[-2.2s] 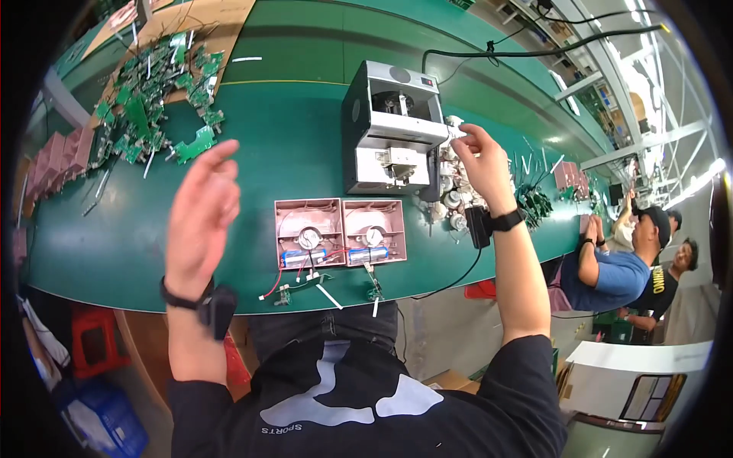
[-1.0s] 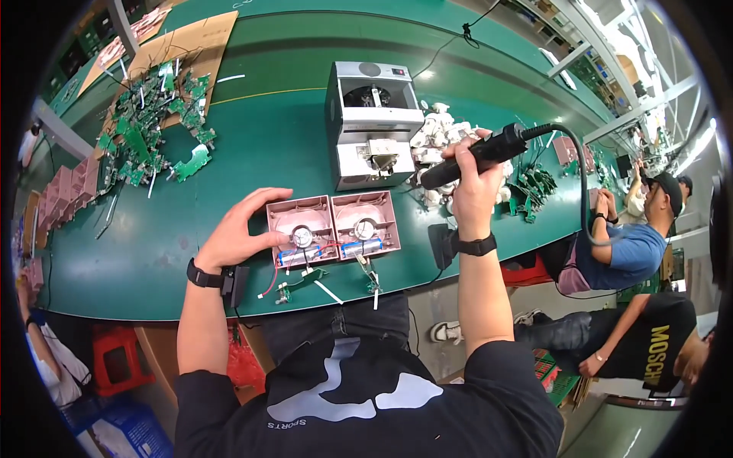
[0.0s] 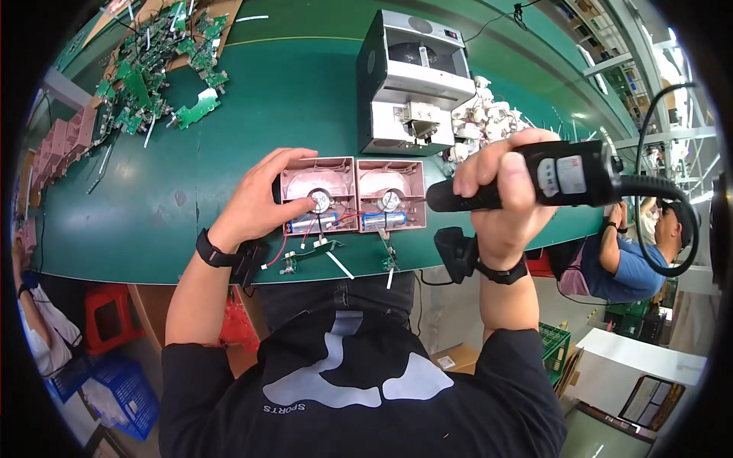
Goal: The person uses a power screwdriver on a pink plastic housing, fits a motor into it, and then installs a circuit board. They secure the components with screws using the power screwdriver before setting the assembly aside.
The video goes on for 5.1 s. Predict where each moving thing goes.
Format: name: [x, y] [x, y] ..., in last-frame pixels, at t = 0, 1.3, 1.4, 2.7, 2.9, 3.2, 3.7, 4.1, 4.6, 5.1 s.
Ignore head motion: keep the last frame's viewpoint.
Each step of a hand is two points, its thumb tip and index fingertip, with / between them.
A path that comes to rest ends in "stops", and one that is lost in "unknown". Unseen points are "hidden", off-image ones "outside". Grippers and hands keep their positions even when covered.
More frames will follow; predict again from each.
black power screwdriver: [527, 179] [529, 106] [528, 116] [550, 125] [525, 92] [489, 185] [415, 167] [404, 160] [517, 83] [388, 156]
left hand: [311, 204]/[313, 156] [309, 204]/[313, 157] [309, 204]/[313, 157] [311, 207]/[315, 160] [313, 206]/[315, 160] [317, 205]/[317, 158] [320, 205]/[318, 160] [319, 208]/[319, 162] [313, 193]/[313, 158] [320, 176]/[320, 158]
right hand: [511, 156]/[515, 128] [515, 67]/[515, 52] [519, 81]/[518, 64] [551, 93]/[546, 76] [518, 62]/[512, 57] [482, 160]/[478, 114] [347, 166]/[367, 129] [348, 161]/[366, 125] [519, 53]/[510, 41] [305, 170]/[320, 114]

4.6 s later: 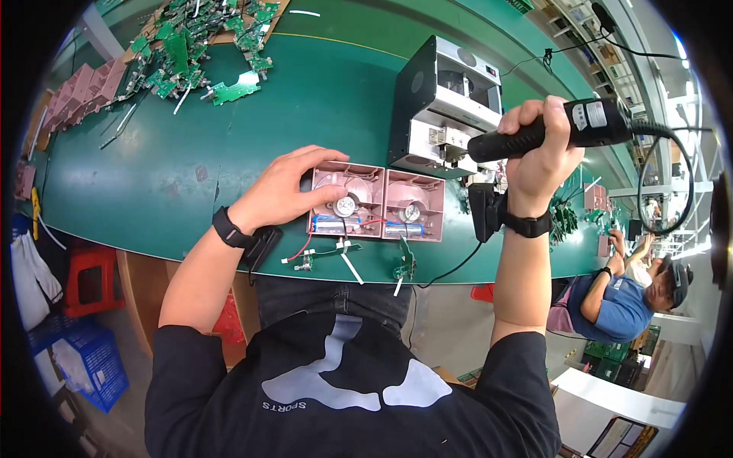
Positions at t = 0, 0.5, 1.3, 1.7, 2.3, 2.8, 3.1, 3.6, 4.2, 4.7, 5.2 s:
black power screwdriver: [550, 131] [430, 176] [384, 156] [310, 170] [401, 204] [396, 206] [396, 212] [396, 222] [371, 213] [371, 196] [406, 183]
pink housing with motor and battery: [347, 200] [346, 202] [364, 190] [324, 210] [345, 206] [351, 207] [354, 206] [349, 207] [357, 202] [348, 204] [351, 202]
left hand: [340, 196]/[344, 161] [349, 180]/[351, 163] [363, 160]/[365, 156] [331, 174]/[335, 162] [335, 197]/[347, 179] [338, 184]/[347, 173] [335, 179]/[345, 169] [338, 201]/[353, 185] [341, 168]/[348, 158] stops
right hand: [555, 104]/[548, 92] [375, 170]/[393, 123] [351, 156]/[355, 138] [304, 161]/[318, 112] [557, 173]/[497, 97] [574, 222]/[516, 96] unknown

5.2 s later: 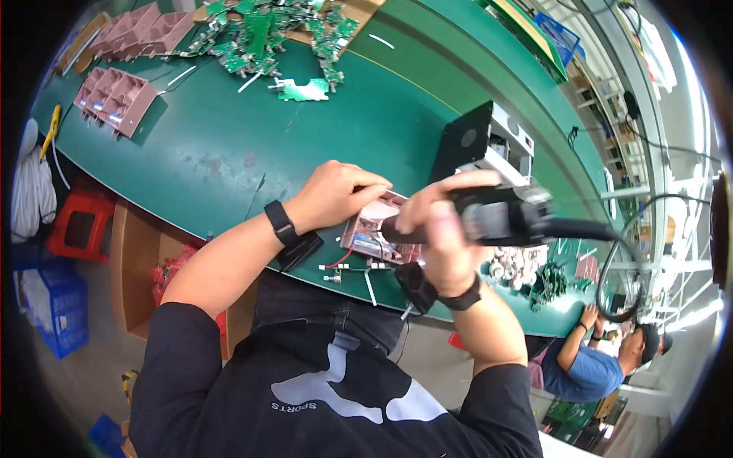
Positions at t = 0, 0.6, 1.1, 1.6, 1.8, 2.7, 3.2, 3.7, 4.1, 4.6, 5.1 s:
black power screwdriver: [472, 220] [557, 217] [515, 185] [501, 199] [497, 200] [492, 218] stops
left hand: [378, 188]/[383, 184] [365, 282]/[377, 247] [375, 278]/[382, 245] [374, 268]/[380, 249] [375, 266]/[379, 252] [375, 264]/[380, 255] [364, 263]/[378, 254] [365, 263]/[372, 251] [370, 266]/[378, 253] [370, 268]/[380, 258] [353, 225]/[353, 205]
right hand: [441, 212]/[458, 184] [572, 192]/[563, 198] [522, 170]/[513, 164] [510, 170]/[513, 159] [507, 171]/[509, 159] [519, 183]/[527, 170] [401, 278]/[407, 268] [397, 263]/[398, 257] [403, 264]/[406, 260] [403, 271]/[411, 267] [451, 255]/[458, 251]

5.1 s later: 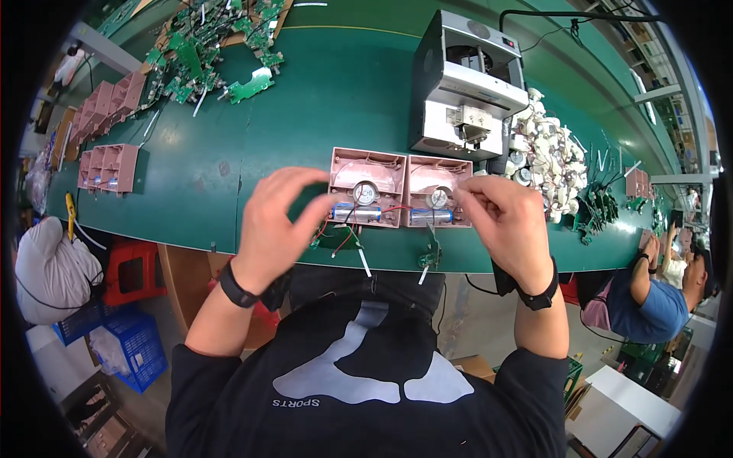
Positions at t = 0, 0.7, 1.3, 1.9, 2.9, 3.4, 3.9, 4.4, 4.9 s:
pink housing with motor and battery: [366, 188] [368, 197] [354, 235] [672, 323] outside [592, 13] stops
pink housing with motor and battery: [439, 192] [445, 193] [428, 243] [701, 290] outside [641, 25] stops
pink housing with battery: hidden hidden hidden hidden hidden [86, 171] [102, 170] [131, 189] [273, 196]
pink housing with battery: hidden hidden hidden hidden hidden [110, 168] [130, 162] [174, 177] [359, 209]
left hand: [330, 199]/[324, 179] [265, 133]/[270, 134] [265, 118]/[271, 117] [266, 137]/[267, 140] [263, 163]/[257, 170] [213, 129]/[219, 139] [111, 163]/[106, 162] [152, 185]/[141, 172] [320, 211]/[308, 190]
right hand: [448, 204]/[458, 197] [403, 194]/[420, 192] [415, 194]/[425, 195] [590, 211]/[590, 217] [525, 46]/[531, 46] [594, 86]/[593, 83] [474, 270]/[476, 261] [371, 253]/[372, 235] [397, 258]/[410, 222]

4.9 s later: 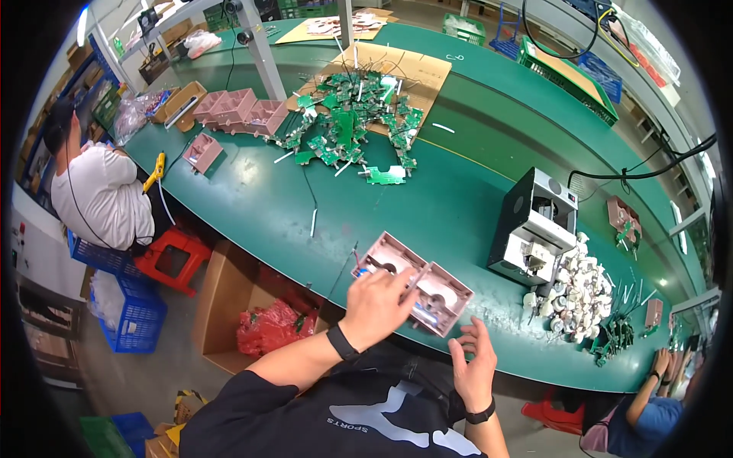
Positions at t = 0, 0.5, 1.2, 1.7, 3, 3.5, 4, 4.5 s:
pink housing with battery: [389, 266] [433, 283] stops
pink housing with battery: [439, 299] [474, 311] stops
green circuit board with wire: hidden hidden [316, 132] [395, 173] [450, 249] [484, 248] [511, 384] [490, 424]
green circuit board with wire: hidden hidden [311, 134] [366, 181] [414, 264] [386, 197] [388, 203] [389, 210]
left hand: [413, 290]/[412, 272] [415, 246]/[409, 230] [305, 146]/[306, 135] [359, 167]/[370, 169] [408, 245]/[421, 236] [377, 205]/[382, 193] [403, 252]/[420, 218] [446, 330]/[498, 299]
right hand: [452, 345]/[471, 319] [499, 345]/[515, 329] [506, 338]/[504, 340] [508, 328]/[510, 324] [466, 247]/[468, 260] [509, 256]/[517, 264] [527, 382]/[526, 386] [500, 417]/[498, 419]

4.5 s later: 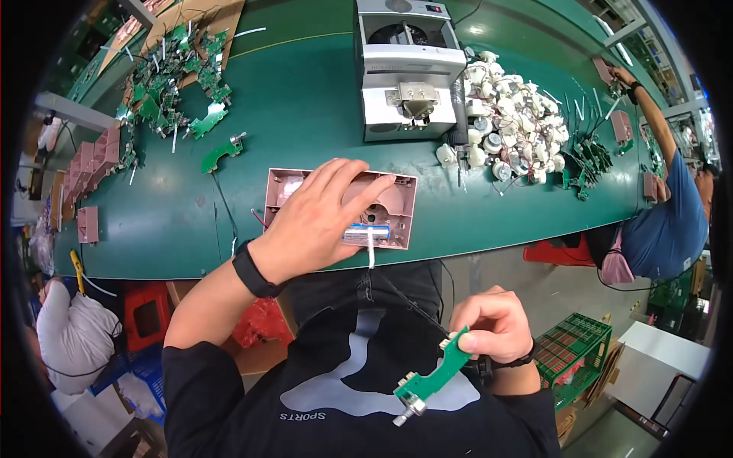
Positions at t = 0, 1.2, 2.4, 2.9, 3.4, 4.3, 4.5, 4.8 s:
pink housing with battery: [295, 199] [295, 199] [295, 199] [295, 199] [295, 199] [307, 209] [302, 215] [291, 218]
pink housing with battery: [378, 211] [391, 204] [388, 202] [389, 186] [376, 188] stops
green circuit board with wire: [435, 374] [382, 306] [385, 263] [381, 254] [371, 255] stops
green circuit board with wire: [221, 153] [221, 153] [221, 153] [221, 153] [216, 154] [510, 201] [488, 206] [449, 203]
left hand: [356, 241]/[391, 178] [358, 258]/[389, 223] [373, 246]/[386, 221] [377, 227]/[382, 203] [217, 163]/[213, 148] [302, 232]/[307, 165] [302, 245]/[295, 169] [297, 251]/[277, 163]
right hand: [461, 341]/[462, 340] [407, 302]/[411, 294] [393, 263]/[388, 258] [403, 261]/[408, 256] [397, 313]/[406, 306] [512, 208]/[480, 160] [487, 210]/[471, 152] [440, 208]/[434, 156]

